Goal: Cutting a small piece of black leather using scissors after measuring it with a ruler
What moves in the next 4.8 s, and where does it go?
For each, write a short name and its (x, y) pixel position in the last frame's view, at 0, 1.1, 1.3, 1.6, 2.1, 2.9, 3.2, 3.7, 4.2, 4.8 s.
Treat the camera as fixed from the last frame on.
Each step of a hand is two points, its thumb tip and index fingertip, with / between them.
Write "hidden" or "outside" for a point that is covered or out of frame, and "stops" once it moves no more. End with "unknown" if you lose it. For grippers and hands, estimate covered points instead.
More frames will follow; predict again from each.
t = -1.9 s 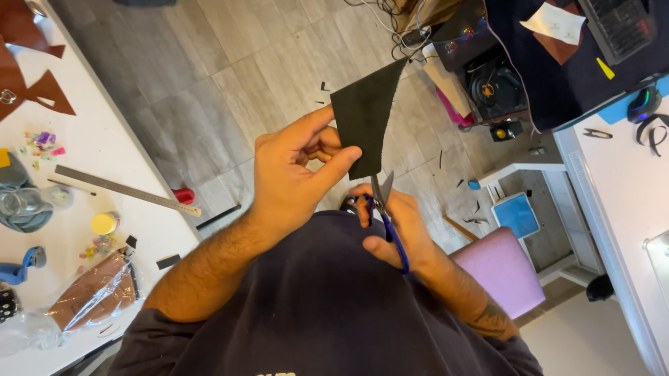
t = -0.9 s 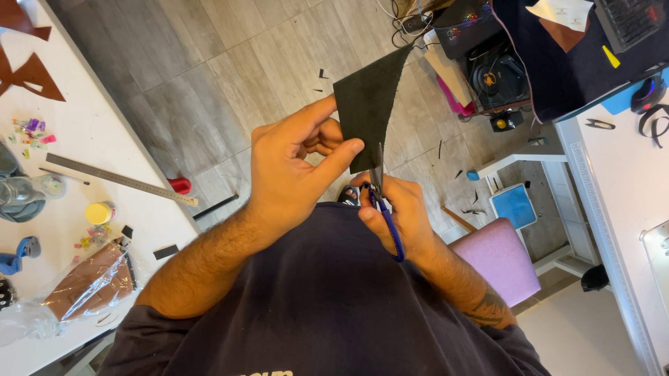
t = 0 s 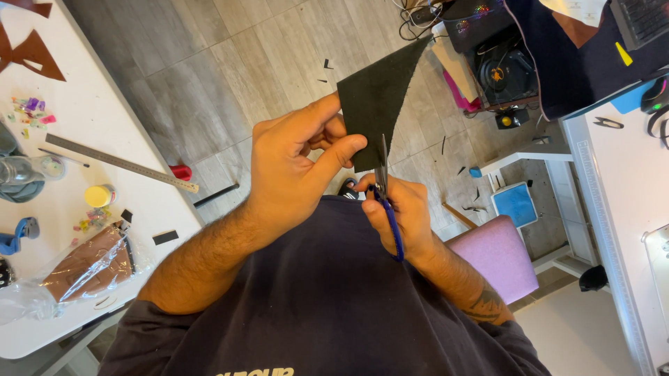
black leather piece: (371, 104) (376, 112) (377, 114) (376, 116) (376, 120) (375, 142) (375, 144) (370, 153) (368, 161) (365, 166)
left hand: (365, 135)/(347, 138) (363, 129)/(349, 74) (367, 132)/(353, 77) (365, 136)/(353, 83) (367, 140)/(356, 84) (369, 134)/(354, 74) (369, 137)/(357, 85) (368, 146)/(362, 107) (364, 135)/(356, 98) (366, 141)/(358, 103)
right hand: (366, 202)/(358, 191) (368, 204)/(364, 204) (367, 200)/(367, 202) (365, 194)/(365, 198) (366, 193)/(372, 206) (364, 199)/(356, 188) (364, 192)/(358, 189) (367, 193)/(377, 212) (364, 201)/(370, 208) (365, 193)/(378, 209)

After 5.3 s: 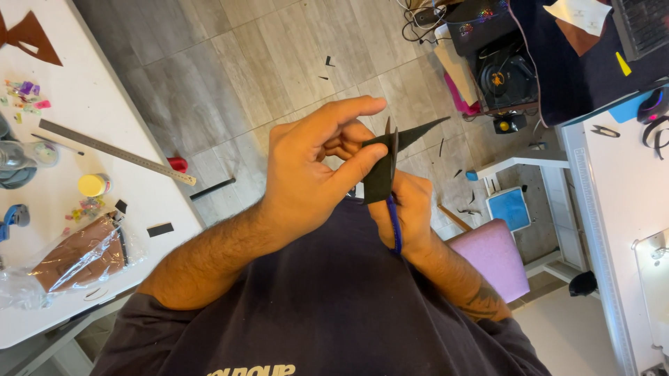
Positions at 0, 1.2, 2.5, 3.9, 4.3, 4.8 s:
blue-handled scissors: (392, 191) (418, 182) (325, 248) (487, 241) (485, 238) (482, 254)
black leather piece: (378, 167) (363, 190) hidden (437, 232) (433, 230) (431, 199)
small black leather strip: (160, 229) (160, 229) hidden (487, 269) (480, 268) (479, 245)
left hand: (383, 145)/(381, 105) (363, 167)/(357, 147) (169, 217)/(168, 209) (439, 237)/(439, 203) (435, 232)/(435, 218) (434, 194)/(435, 192)
right hand: (371, 183)/(383, 203) (389, 214)/(393, 173) (292, 260)/(306, 238) (439, 238)/(468, 219) (438, 231)/(469, 215) (439, 237)/(472, 228)

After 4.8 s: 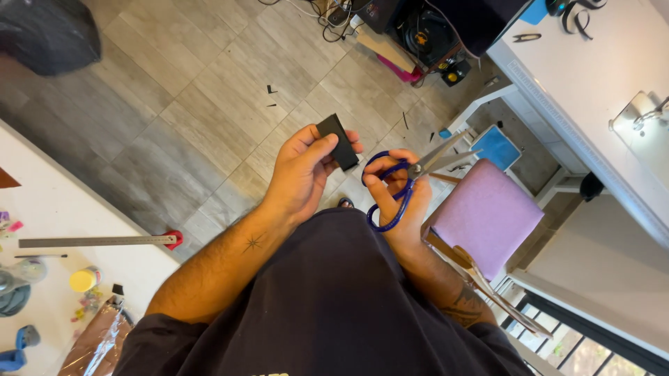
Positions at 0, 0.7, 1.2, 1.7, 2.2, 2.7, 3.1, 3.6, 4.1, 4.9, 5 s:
blue-handled scissors: (412, 173) (402, 196) (406, 178) (405, 171) (405, 168) (402, 168) (406, 163) (408, 156) (409, 157) stops
black leather piece: (338, 142) (339, 155) (342, 156) (346, 160) (342, 159) (341, 159) (330, 154) (337, 158) (337, 158) (336, 163) (336, 163)
small black leather strip: (338, 142) (336, 155) (339, 154) (343, 158) (338, 157) (335, 155) (322, 150) (326, 153) (327, 154) (325, 161) (324, 162)
left hand: (337, 136)/(339, 134) (334, 149)/(325, 154) (342, 155)/(330, 160) (347, 160)/(336, 161) (344, 161)/(335, 147) (344, 158)/(341, 147) (326, 151)/(324, 142) (336, 158)/(331, 145) stops
right hand: (367, 175)/(394, 154) (353, 182)/(394, 165) (358, 173)/(395, 152) (358, 168)/(390, 151) (361, 168)/(391, 150) (359, 167)/(389, 150) (358, 168)/(387, 146) (363, 162)/(391, 144) stops

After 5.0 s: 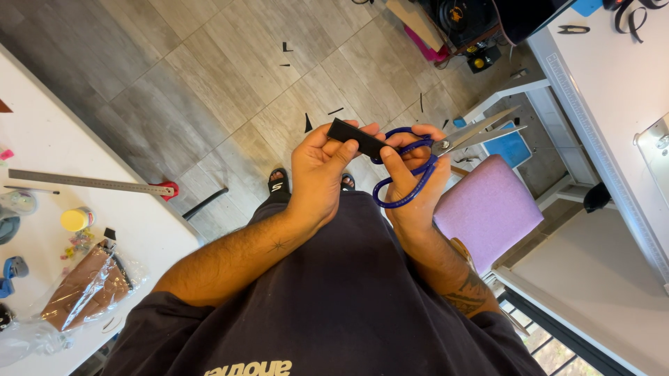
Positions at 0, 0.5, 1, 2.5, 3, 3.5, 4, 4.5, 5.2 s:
blue-handled scissors: (437, 149) (434, 151) (431, 160) (367, 166) (367, 166) (368, 166) (372, 168) (375, 168) (382, 170)
black leather piece: (356, 140) (355, 142) (356, 153) (345, 127) (346, 129) (347, 131) (349, 133) (346, 137) (341, 140)
small black leather strip: (356, 140) (355, 142) (356, 153) (339, 128) (340, 131) (341, 132) (342, 134) (344, 137) (341, 140)
left hand: (357, 139)/(357, 121) (356, 143)/(356, 123) (356, 154)/(370, 136) (350, 127)/(340, 101) (352, 128)/(344, 106) (356, 130)/(347, 109) (357, 132)/(350, 108) (362, 134)/(355, 110) (356, 139)/(349, 109)
right hand: (384, 145)/(419, 129) (382, 148)/(418, 130) (380, 157)/(413, 135) (346, 182)/(344, 159) (342, 178)/(346, 173) (346, 173)/(349, 159) (354, 169)/(352, 165) (358, 169)/(356, 171) (364, 170)/(360, 173)

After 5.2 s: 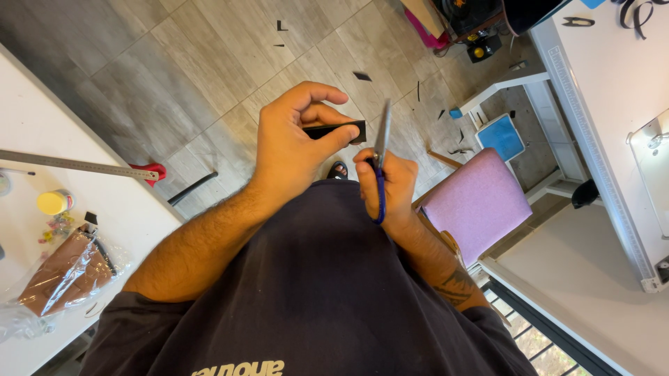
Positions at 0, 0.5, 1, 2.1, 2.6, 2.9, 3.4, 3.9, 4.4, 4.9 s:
blue-handled scissors: (378, 164) (423, 136) (433, 146) (426, 152) (444, 144) (431, 131) (463, 121) (473, 120) (472, 122) (467, 125)
black leather piece: (337, 132) (348, 149) (355, 143) (356, 142) (352, 144) (359, 152) (374, 132) (384, 128) (383, 127) (377, 126)
small black leather strip: (337, 132) (348, 149) (355, 143) (356, 142) (352, 144) (359, 152) (374, 132) (384, 128) (383, 127) (377, 126)
left hand: (353, 131)/(346, 99) (366, 158)/(375, 113) (352, 148)/(342, 103) (359, 136)/(342, 116) (364, 138)/(351, 115) (365, 154)/(356, 129) (366, 154)/(360, 124) (373, 161)/(368, 126) (370, 156)/(365, 122) (372, 151)/(364, 114)
right hand: (360, 163)/(356, 166) (372, 152)/(389, 120) (376, 154)/(406, 125) (369, 157)/(398, 129) (386, 145)/(416, 118) (371, 142)/(399, 110) (398, 118)/(438, 94) (411, 116)/(450, 94) (409, 119)/(449, 97) (402, 121)/(445, 99)

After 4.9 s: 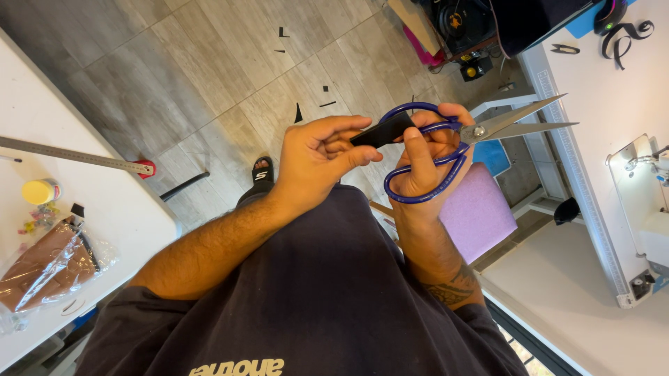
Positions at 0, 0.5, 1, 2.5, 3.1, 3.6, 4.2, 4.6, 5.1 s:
blue-handled scissors: (468, 134) (448, 142) (460, 142) (390, 170) (376, 179) stops
black leather piece: (383, 131) (362, 120) (369, 142) (362, 142) (351, 148) (353, 149) (354, 151) stops
small black leather strip: (383, 131) (362, 120) (369, 142) (362, 142) (351, 148) (353, 149) (354, 151) stops
left hand: (376, 153)/(371, 118) (357, 131)/(354, 114) (367, 152)/(365, 140) (367, 141)/(370, 139) (360, 146)/(364, 152) (361, 150)/(365, 154) (366, 154)/(370, 157) (360, 156)/(368, 159) (357, 155)/(364, 158)
right hand: (407, 127)/(449, 108) (414, 147)/(417, 126) (397, 142)/(434, 115) (365, 186)/(359, 160) (353, 199)/(360, 185) (360, 187)/(360, 179) (359, 183)/(359, 182) (359, 181)/(366, 186) (358, 177)/(360, 183)

